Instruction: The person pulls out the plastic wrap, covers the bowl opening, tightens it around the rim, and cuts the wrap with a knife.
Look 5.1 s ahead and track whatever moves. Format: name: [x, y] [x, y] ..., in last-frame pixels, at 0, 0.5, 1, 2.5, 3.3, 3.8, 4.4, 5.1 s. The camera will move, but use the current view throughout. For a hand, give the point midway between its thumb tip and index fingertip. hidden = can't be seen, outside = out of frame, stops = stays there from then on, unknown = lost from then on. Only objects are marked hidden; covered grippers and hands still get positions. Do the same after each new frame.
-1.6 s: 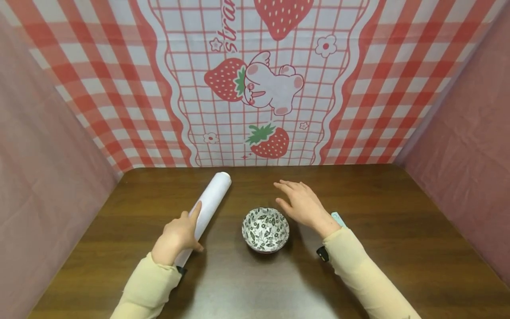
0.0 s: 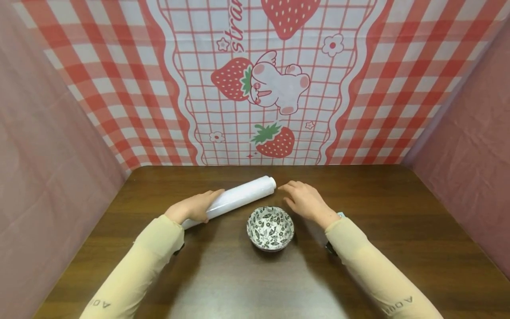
white plastic wrap roll: [228, 200] [237, 197] [248, 197] [262, 198] [269, 201] stops
left hand: [221, 204] [235, 196] [245, 193] [258, 196] [254, 199] [251, 200] [250, 189] [237, 195]
right hand: [286, 193] [289, 193] [292, 197] [308, 188] [311, 180] stops

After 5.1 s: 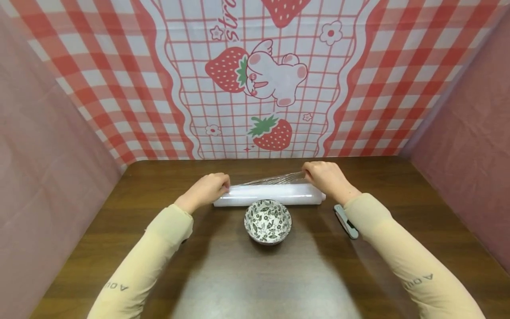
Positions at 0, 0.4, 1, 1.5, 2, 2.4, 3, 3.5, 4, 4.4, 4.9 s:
left hand: [234, 189] [234, 182] [235, 169] [235, 161] [233, 152] [231, 144] [230, 133] [231, 127] [228, 131] [228, 142] [226, 167]
right hand: [309, 171] [307, 175] [307, 170] [308, 161] [309, 146] [312, 140] [315, 128] [317, 122] [319, 127] [325, 137] [333, 162]

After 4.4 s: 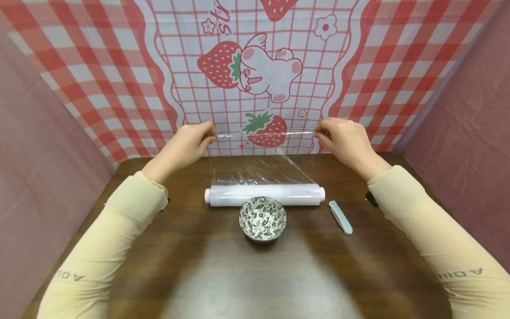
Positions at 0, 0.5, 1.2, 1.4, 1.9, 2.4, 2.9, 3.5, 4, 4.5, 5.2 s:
left hand: [221, 139] [220, 164] [216, 204] [217, 211] [219, 233] [221, 249] [225, 245] [231, 229] [237, 218] [240, 220] [245, 225]
right hand: [319, 134] [327, 159] [330, 203] [329, 212] [327, 235] [324, 246] [317, 239] [309, 225] [298, 220] [293, 219] [289, 223]

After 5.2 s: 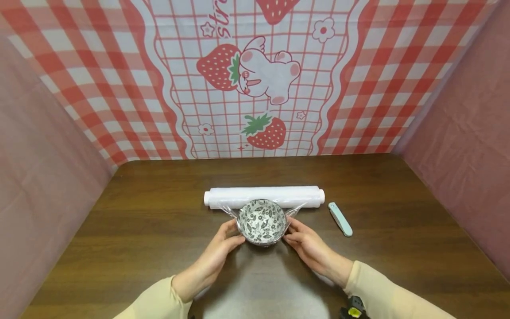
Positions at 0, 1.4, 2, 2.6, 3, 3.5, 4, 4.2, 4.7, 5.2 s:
white plastic wrap roll: [265, 196] [264, 196] [266, 198] [274, 199] [275, 207] [278, 209] [276, 209] [277, 209] [286, 215] [289, 217]
black and white floral bowl: [262, 222] [262, 222] [260, 223] [259, 220] [251, 222] stops
left hand: [245, 227] [255, 233] [253, 233] [247, 225] [238, 222] [237, 221] [235, 221] [236, 221] [237, 215] [237, 213]
right hand: [289, 224] [295, 189] [298, 193] [308, 203] [303, 212] [304, 223] [281, 198] [282, 205] [291, 214] [292, 214]

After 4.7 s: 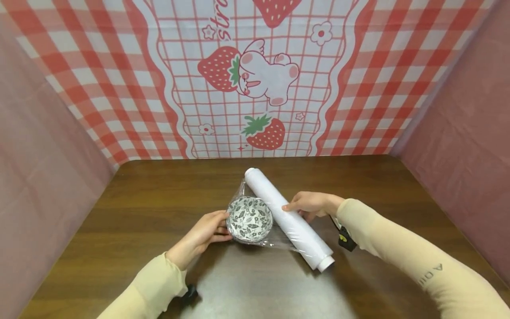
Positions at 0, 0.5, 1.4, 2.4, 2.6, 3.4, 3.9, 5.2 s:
white plastic wrap roll: [284, 214] [288, 216] [285, 216] [301, 220] [300, 220] [299, 225] stops
black and white floral bowl: [249, 219] [250, 218] [244, 217] [252, 208] stops
mint green folding knife: [333, 213] [333, 213] [333, 213] [333, 213] [333, 213] [333, 213] [338, 214] [280, 188]
left hand: [236, 214] [236, 212] [232, 213] [239, 201] [238, 201] [223, 198] [228, 198] [275, 199]
right hand: [289, 213] [290, 213] [284, 204] [299, 203] [298, 203] [334, 203] [338, 217] [277, 187]

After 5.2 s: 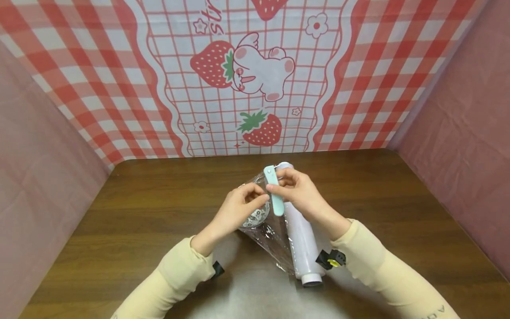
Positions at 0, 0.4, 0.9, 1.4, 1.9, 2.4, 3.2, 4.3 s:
mint green folding knife: [274, 191] [269, 193] [269, 193] [269, 191] [270, 190] [268, 198] [268, 211] [280, 164]
left hand: [272, 197] [268, 196] [264, 197] [260, 199] [256, 196] [251, 196] [256, 199] [250, 157]
right hand: [274, 185] [271, 190] [269, 189] [271, 192] [273, 193] [273, 203] [276, 215] [287, 167]

